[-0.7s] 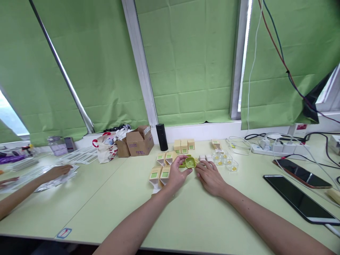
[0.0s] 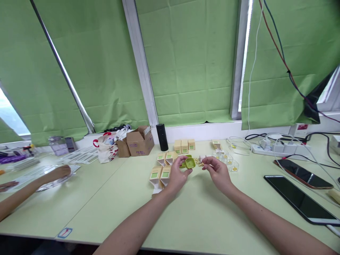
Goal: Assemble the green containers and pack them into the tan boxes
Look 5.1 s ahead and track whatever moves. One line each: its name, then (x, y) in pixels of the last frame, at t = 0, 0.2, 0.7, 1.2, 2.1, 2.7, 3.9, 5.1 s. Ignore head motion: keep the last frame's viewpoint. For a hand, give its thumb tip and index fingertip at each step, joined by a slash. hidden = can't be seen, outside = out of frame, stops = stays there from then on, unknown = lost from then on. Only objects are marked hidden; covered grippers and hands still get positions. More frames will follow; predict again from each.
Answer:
small green container: (190, 163) (191, 164) (193, 166) (193, 166) (195, 170) (196, 170) (197, 172) (198, 166)
left hand: (192, 170)/(188, 159) (192, 171)/(189, 160) (193, 173)/(191, 161) (193, 173)/(192, 161) (196, 176)/(198, 164) (197, 177)/(199, 165) (197, 178)/(200, 166) (191, 167)/(192, 166)
right hand: (202, 164)/(202, 163) (202, 163)/(201, 161) (206, 159)/(205, 164) (202, 164)/(202, 163) (202, 169)/(197, 169) (202, 169)/(198, 171) (201, 170)/(198, 173) (203, 170)/(199, 159)

